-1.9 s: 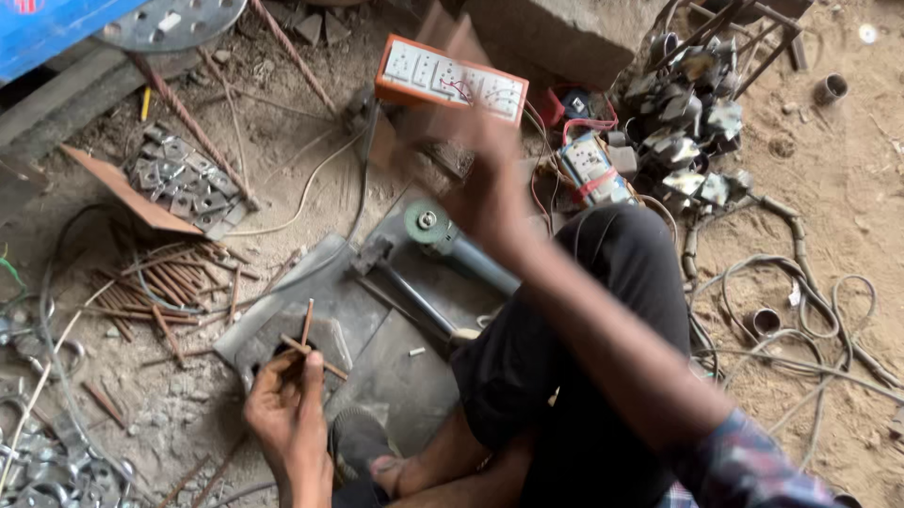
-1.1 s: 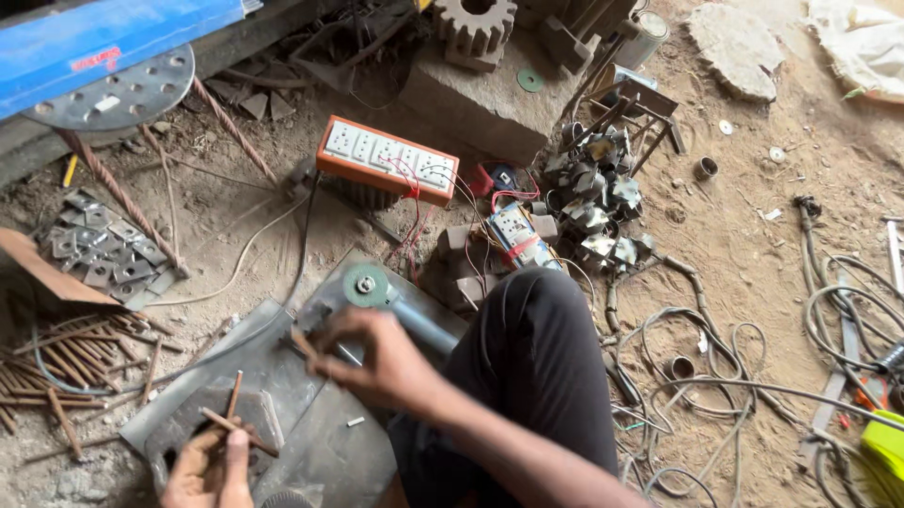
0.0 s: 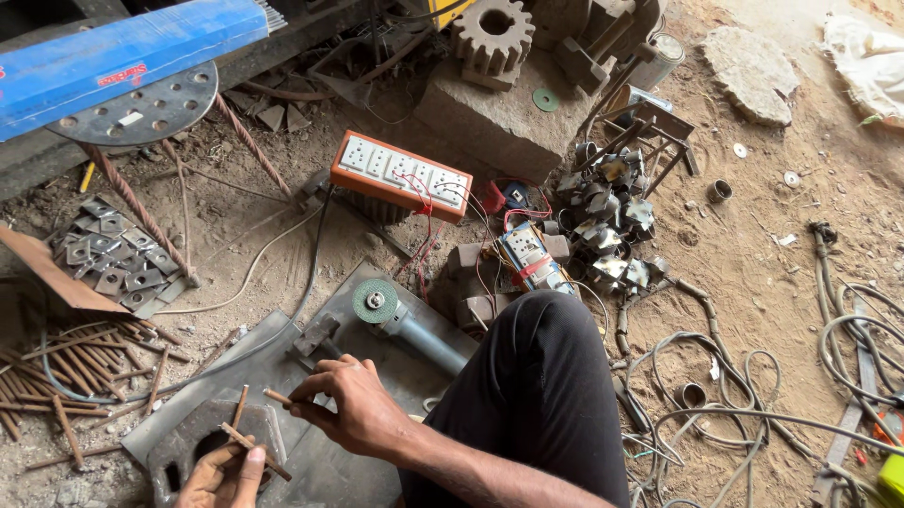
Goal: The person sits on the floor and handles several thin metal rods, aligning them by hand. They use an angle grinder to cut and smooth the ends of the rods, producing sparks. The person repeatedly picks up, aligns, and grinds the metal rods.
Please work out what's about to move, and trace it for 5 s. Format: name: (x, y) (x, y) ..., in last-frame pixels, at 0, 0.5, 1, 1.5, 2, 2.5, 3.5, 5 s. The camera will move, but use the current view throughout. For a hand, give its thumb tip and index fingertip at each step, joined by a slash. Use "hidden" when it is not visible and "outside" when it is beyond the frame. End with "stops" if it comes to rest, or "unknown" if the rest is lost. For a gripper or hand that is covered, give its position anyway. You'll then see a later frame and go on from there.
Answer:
short rusty metal rod: (256, 450) (256, 451) (258, 452) (259, 452) (262, 452) (269, 438) (285, 405) (283, 407)
left hand: (256, 452)/(247, 449) (258, 453)/(249, 449) (258, 455)/(251, 449) (259, 454)/(252, 446) (262, 453)/(254, 446) (293, 414)/(287, 406) (290, 414)/(283, 404) (285, 415)/(279, 403)
right hand: (294, 416)/(294, 407) (290, 416)/(290, 401) (291, 419)/(293, 411) (295, 420)/(294, 414) (292, 425)/(293, 416) (324, 392)/(321, 384) (296, 407)/(293, 396) (293, 408)/(290, 399)

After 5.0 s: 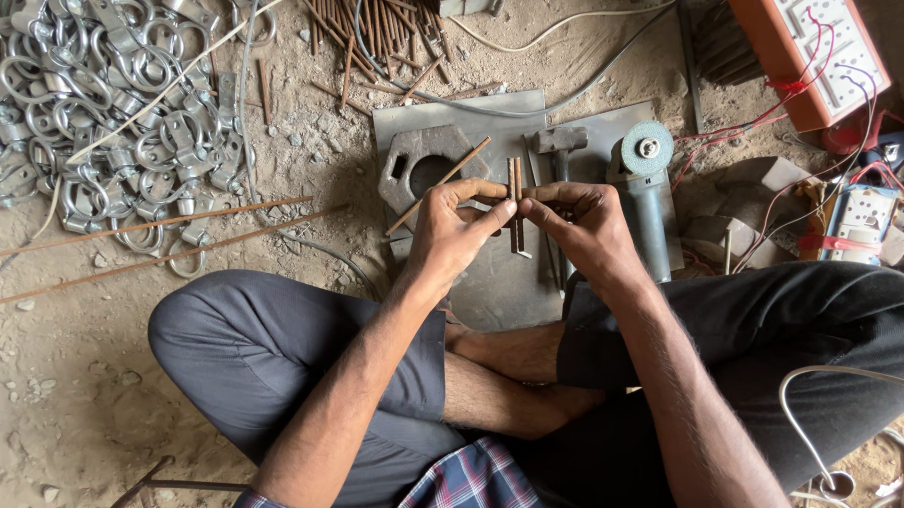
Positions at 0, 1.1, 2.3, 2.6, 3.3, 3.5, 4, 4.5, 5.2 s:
short rusty metal rod: (511, 200) (506, 202) (438, 149) (345, 119) (353, 154) (346, 137) (388, 155) (451, 174) (488, 167)
short rusty metal rod: (518, 205) (513, 206) (556, 185) (535, 217) (446, 92) hidden hidden hidden hidden
longer rusty metal rod: (438, 185) (438, 185) (438, 185) (438, 185) (438, 185) (438, 185) (438, 185) (448, 186) (496, 175)
left hand: (511, 208)/(509, 194) (507, 210)/(505, 198) (433, 146)/(434, 143) (334, 117)/(333, 115) (341, 140)/(344, 134) (342, 129)/(342, 126) (387, 137)/(384, 129) (456, 180)/(449, 172) (496, 171)/(496, 162)
right hand: (525, 209)/(522, 198) (517, 213)/(515, 202) (556, 198)/(554, 194) (542, 222)/(545, 209) (452, 85)/(452, 80) (479, 196)/(479, 190) (468, 26)/(472, 1) (548, 206)/(548, 195) (513, 213)/(503, 197)

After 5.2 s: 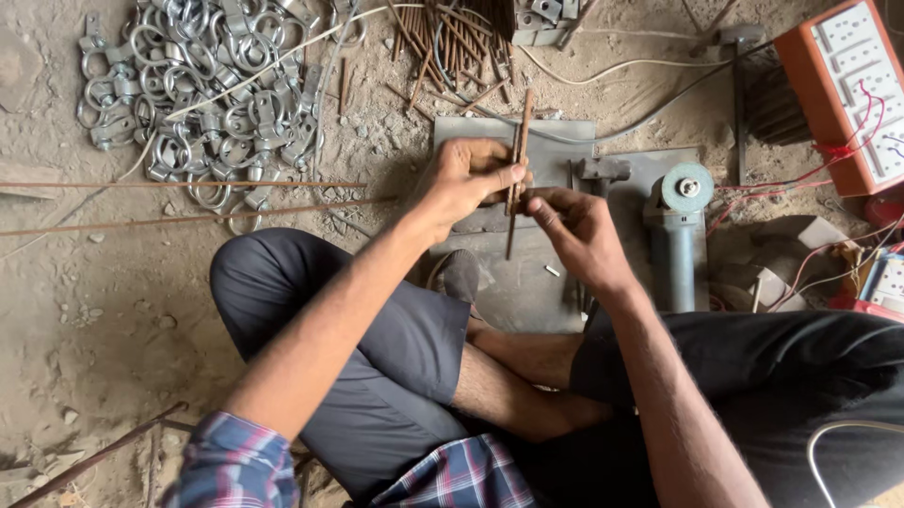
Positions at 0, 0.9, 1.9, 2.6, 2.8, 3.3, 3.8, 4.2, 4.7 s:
short rusty metal rod: (513, 169) (512, 163) (512, 149) (513, 154) (513, 151) (509, 148) (504, 150) stops
left hand: (519, 173)/(520, 166) (515, 166)/(518, 157) (512, 153)/(515, 142) (516, 159)/(517, 145) (516, 157)/(517, 142) (512, 153)/(515, 137) (512, 156)/(501, 149) stops

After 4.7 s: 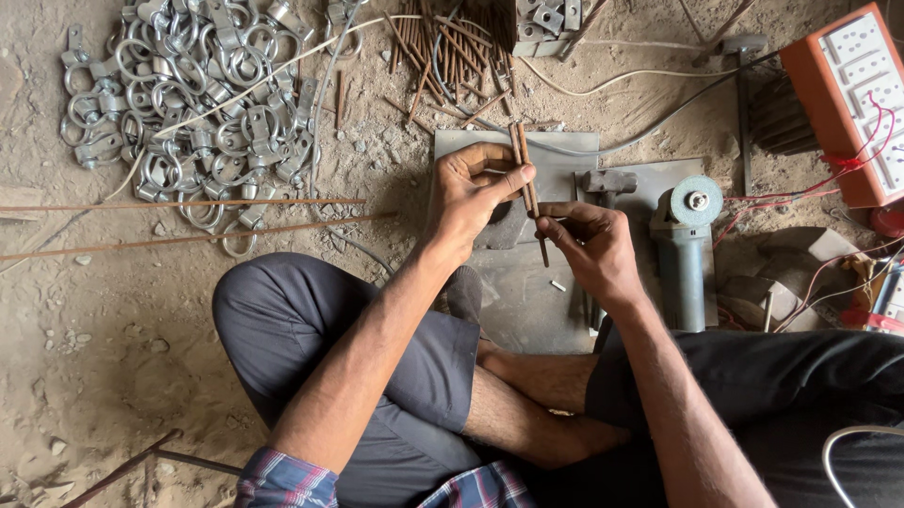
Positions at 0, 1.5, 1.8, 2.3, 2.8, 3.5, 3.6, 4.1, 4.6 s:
short rusty metal rod: (521, 168) (515, 175) (515, 175) (506, 169) (517, 178) (514, 178) (514, 179) (519, 183) (450, 189)
longer rusty metal rod: (534, 195) (529, 201) (529, 202) (528, 203) (534, 214) (534, 211) (533, 211) (536, 214) (485, 226)
left hand: (530, 176)/(520, 167) (530, 179)/(514, 172) (529, 178)/(513, 172) (521, 172)/(504, 167) (530, 182)/(517, 176) (529, 179)/(516, 174) (530, 179)/(518, 175) (532, 183)/(520, 178) (460, 193)/(454, 197)
right hand: (541, 227)/(539, 212) (537, 232)/(537, 219) (535, 233)/(536, 222) (538, 232)/(538, 220) (542, 220)/(537, 228) (542, 217)/(540, 224) (543, 216)/(540, 224) (543, 219)/(536, 227) (524, 244)/(515, 244)

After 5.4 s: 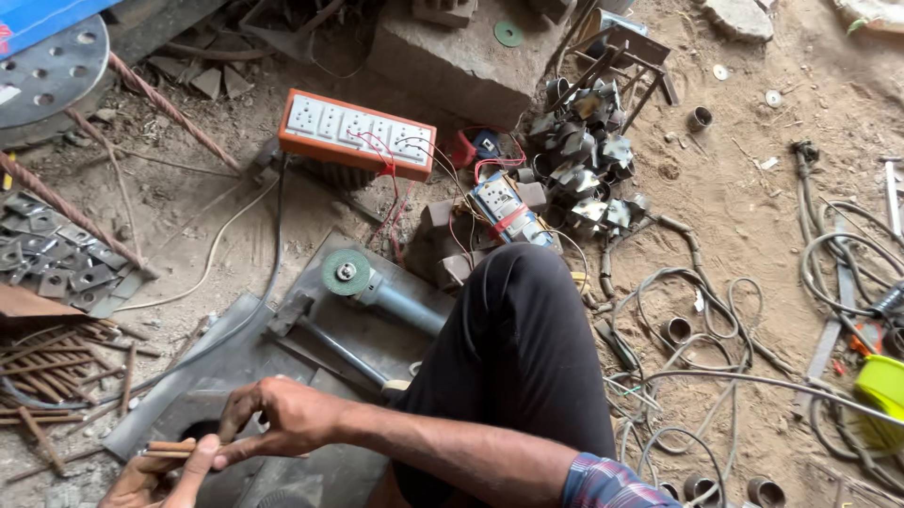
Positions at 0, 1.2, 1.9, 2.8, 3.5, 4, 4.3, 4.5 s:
short rusty metal rod: (191, 454) (179, 454) (136, 456) (121, 460) (135, 454) (137, 448) (141, 453) (134, 457)
longer rusty metal rod: (226, 450) (219, 451) (190, 447) (169, 450) (203, 417) (240, 381) (208, 414) (209, 405)
left hand: (198, 451)/(188, 459) (189, 447)/(182, 437) (143, 456)/(145, 446) (130, 459)/(136, 448) (125, 460)/(129, 445) (142, 455)/(140, 442) (149, 460)/(147, 455) (142, 461)/(141, 457)
right hand: (222, 471)/(226, 458) (213, 472)/(220, 459) (222, 457)/(223, 437) (224, 457)/(218, 445) (619, 108)/(623, 106) (253, 396)/(244, 385) (248, 437)/(242, 419) (246, 435)/(241, 415)

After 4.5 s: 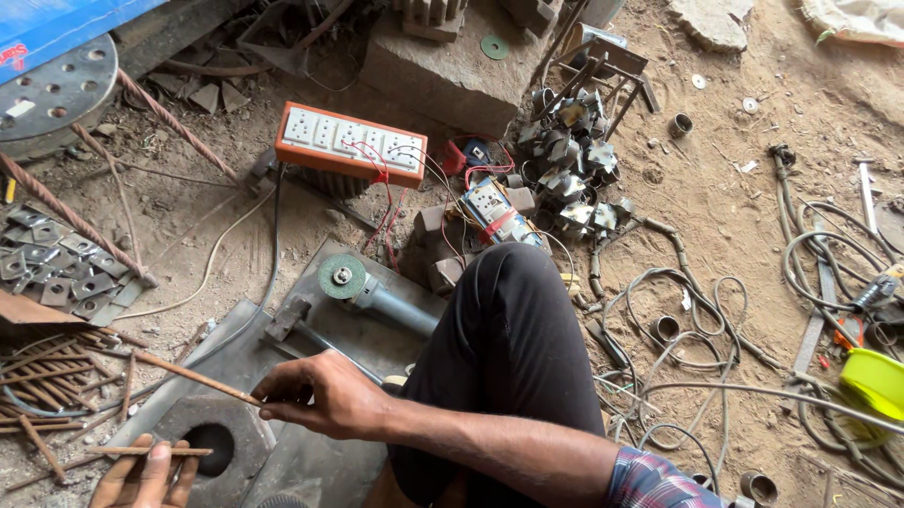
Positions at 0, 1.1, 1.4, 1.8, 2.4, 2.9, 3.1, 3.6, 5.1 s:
short rusty metal rod: (150, 450) (156, 451) (158, 451) (175, 433) (216, 387) (209, 392) (209, 391) (209, 394) (196, 401)
longer rusty metal rod: (226, 389) (225, 396) (220, 396) (238, 392) (267, 386) (260, 394) (259, 394) (253, 396) (236, 403)
left hand: (157, 453)/(156, 450) (163, 453)/(164, 442) (161, 461)/(157, 452) (190, 431)/(174, 419) (222, 396)/(212, 385) (217, 399)/(209, 386) (216, 397)/(210, 385) (212, 395)/(204, 391) (200, 399)/(194, 398)
right hand: (262, 418)/(256, 400) (266, 420)/(259, 404) (264, 420)/(257, 405) (281, 403)/(271, 388) (299, 392)/(287, 378) (291, 403)/(280, 393) (293, 403)/(282, 392) (291, 409)/(280, 400) (279, 419)/(273, 407)

